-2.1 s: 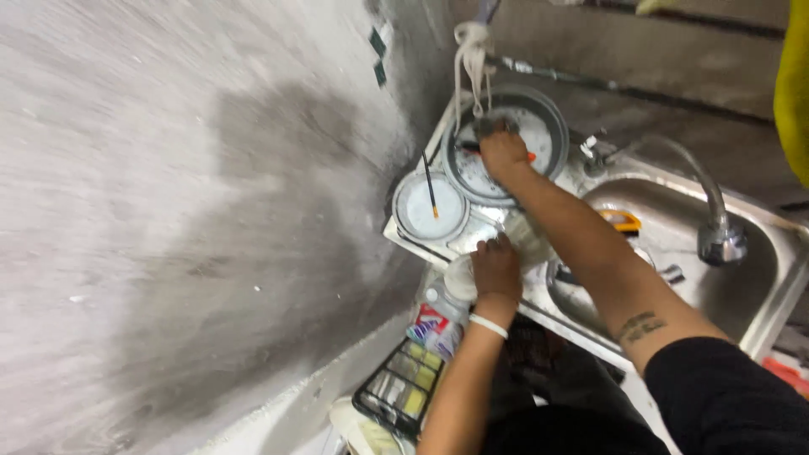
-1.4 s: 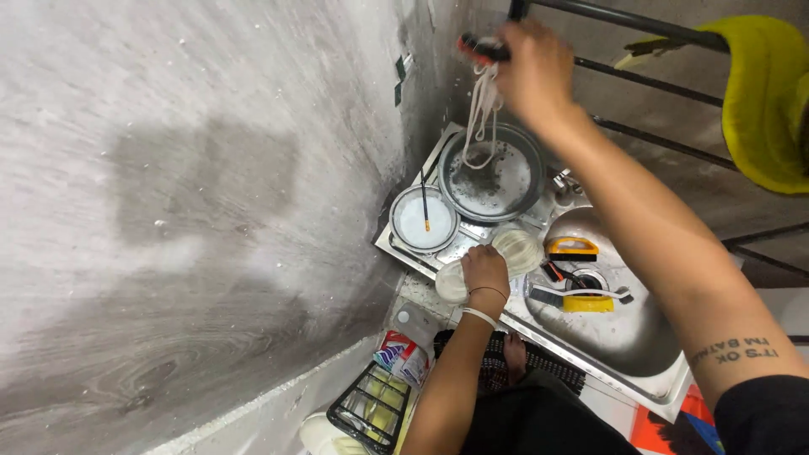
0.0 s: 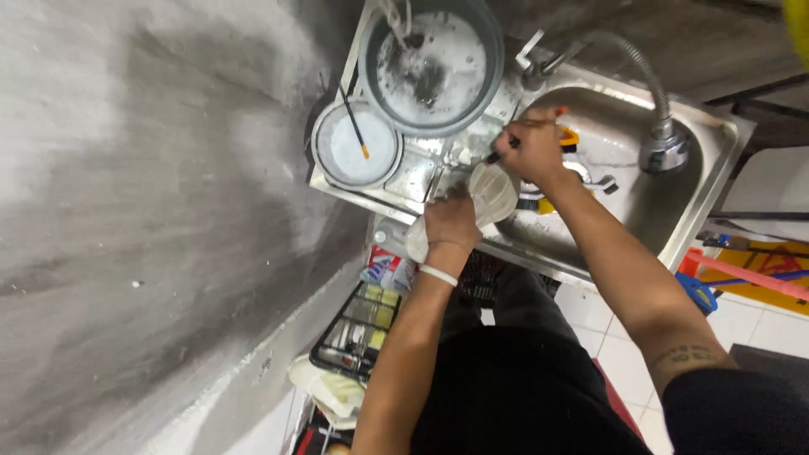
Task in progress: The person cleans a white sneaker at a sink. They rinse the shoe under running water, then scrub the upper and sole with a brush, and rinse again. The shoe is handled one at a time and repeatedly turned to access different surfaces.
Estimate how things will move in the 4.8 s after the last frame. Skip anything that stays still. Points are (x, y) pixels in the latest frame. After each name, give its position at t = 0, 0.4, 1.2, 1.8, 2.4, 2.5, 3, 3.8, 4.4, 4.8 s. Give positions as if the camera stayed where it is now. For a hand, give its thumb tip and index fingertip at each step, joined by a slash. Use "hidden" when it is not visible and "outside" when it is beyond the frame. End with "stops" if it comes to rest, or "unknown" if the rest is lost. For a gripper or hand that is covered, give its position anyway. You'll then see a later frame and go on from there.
white sneaker: (468, 210) (464, 221) (464, 214) (463, 218) (466, 207) (463, 223) (464, 209) (468, 207) (457, 195) (453, 198)
black and orange long-handled brush: (521, 136) (501, 149) (501, 147) (502, 163) (534, 157) (503, 184) (520, 171) (540, 161) (464, 76) (497, 136)
left hand: (469, 228)/(458, 189) (460, 222)/(458, 193) (451, 221)/(442, 188) (452, 220)/(450, 202) (454, 221)/(451, 194) (454, 221)/(451, 197) (457, 226)/(450, 195) (467, 233)/(449, 188) (458, 235)/(425, 199) (449, 233)/(426, 199)
right hand: (500, 137)/(510, 144) (492, 149)/(497, 156) (480, 152)/(492, 157) (481, 173)/(484, 175) (521, 149)/(529, 164) (474, 193)/(490, 194) (511, 133)/(516, 147) (523, 149)/(530, 162) (440, 96)/(438, 77) (484, 150)/(477, 145)

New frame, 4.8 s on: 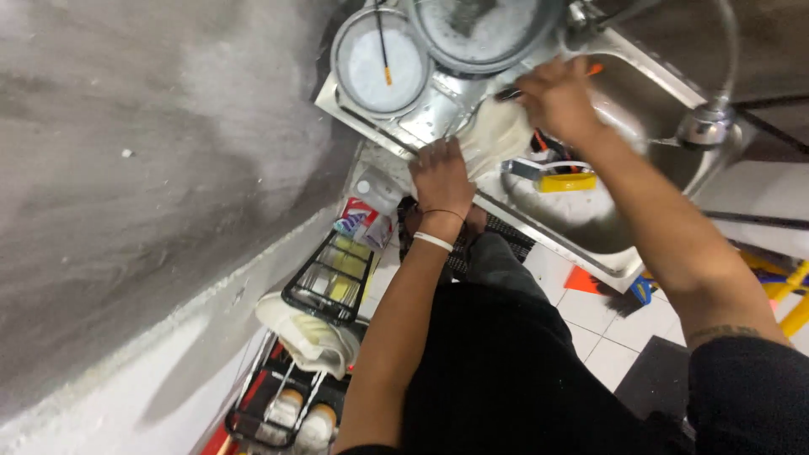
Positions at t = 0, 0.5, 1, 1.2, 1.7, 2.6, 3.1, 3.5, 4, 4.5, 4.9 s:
white sneaker: (480, 144) (478, 150) (486, 136) (482, 148) (477, 138) (485, 142) (484, 127) (486, 142) stops
black and orange long-handled brush: (544, 83) (536, 114) (502, 174) (523, 114) (517, 116) (537, 99) (520, 131) (530, 100) (495, 143) (498, 163) (489, 159)
left hand: (467, 181)/(452, 140) (464, 190)/(452, 146) (460, 176)/(454, 142) (460, 174)/(459, 139) (456, 163)/(457, 136) (463, 178)/(460, 135) (464, 172)/(458, 124) (467, 181)/(461, 134) (459, 176)/(458, 137) (461, 176)/(459, 131) (454, 163)/(460, 134)
right hand: (526, 97)/(520, 90) (520, 119)/(526, 109) (497, 172)/(502, 179) (519, 117)/(526, 123) (515, 137)/(516, 140) (534, 94)/(540, 108) (519, 117)/(527, 133) (523, 102)/(531, 112) (493, 145)/(499, 144) (492, 163)/(491, 141) (480, 142)/(489, 149)

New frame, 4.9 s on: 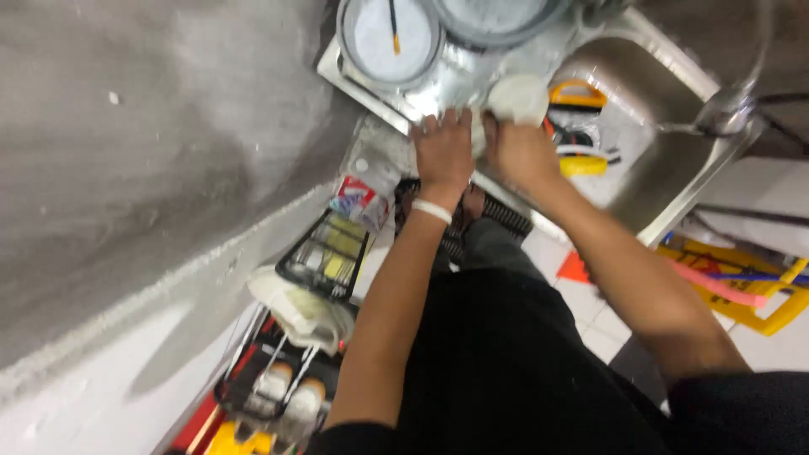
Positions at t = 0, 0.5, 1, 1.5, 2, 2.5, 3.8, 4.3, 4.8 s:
white sneaker: (485, 121) (488, 115) (480, 107) (483, 106) (480, 106) (482, 104) (484, 107) (489, 101) (489, 109)
black and orange long-handled brush: (496, 139) outside (519, 106) (491, 112) (491, 118) (515, 139) (537, 99) (531, 124) (539, 61)
left hand: (457, 143)/(465, 112) (477, 158)/(461, 108) (477, 150)/(455, 104) (463, 147)/(453, 112) (469, 146)/(453, 110) (474, 144)/(453, 107) (475, 149)/(455, 107) (481, 148)/(456, 102) (482, 148)/(460, 105)
right hand: (486, 120)/(495, 129) outside (517, 104)/(526, 107) (487, 113)/(495, 108) (482, 115)/(498, 118) (510, 142)/(503, 120) (534, 94)/(541, 99) (529, 122)/(529, 115) (531, 53)/(544, 70)

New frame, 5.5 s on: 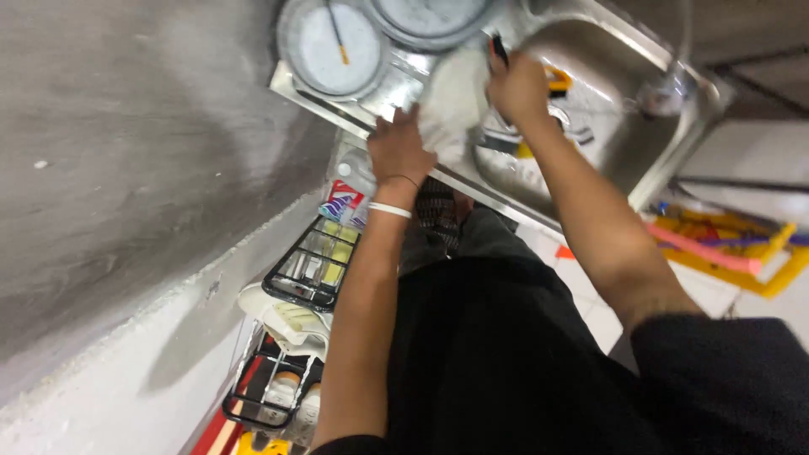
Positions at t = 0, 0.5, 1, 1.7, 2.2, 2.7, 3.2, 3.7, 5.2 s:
white sneaker: (442, 114) (443, 130) (441, 130) (437, 135) (439, 129) (436, 134) (439, 128) (436, 131) (443, 133)
black and orange long-handled brush: (502, 61) (507, 113) (496, 79) (475, 97) (495, 98) (471, 85) (480, 152) (447, 140) (503, 89)
right hand: (495, 59)/(503, 73) (500, 116)/(510, 117) (490, 83)/(507, 85) (467, 105)/(483, 97) (491, 101)/(508, 104) (465, 85)/(485, 90) (472, 149)/(487, 160) (434, 136)/(453, 143) (495, 89)/(507, 101)

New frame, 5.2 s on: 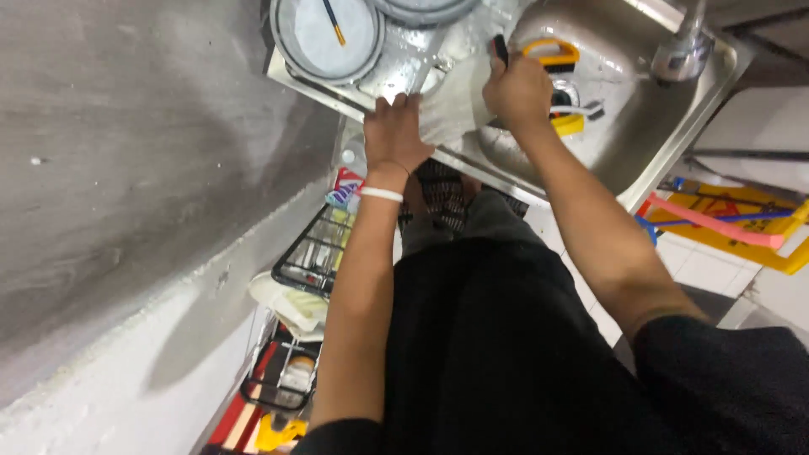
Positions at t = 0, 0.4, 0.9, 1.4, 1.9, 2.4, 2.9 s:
white sneaker: (442, 111) (447, 106) (451, 107) (437, 118) (458, 112) (461, 122) (458, 111)
black and orange long-handled brush: (504, 61) (514, 90) (527, 93) (466, 79) (536, 82) (566, 55) outside
left hand: (425, 144)/(415, 100) (429, 144)/(418, 101) (431, 149)/(420, 101) (430, 148)/(418, 101) (436, 158)/(422, 106) (443, 182)/(406, 134) (459, 167)/(406, 123)
right hand: (496, 61)/(508, 74) (505, 77)/(515, 98) (513, 95)/(523, 107) (457, 96)/(471, 104) (535, 91)/(543, 96) (552, 80)/(559, 55) outside

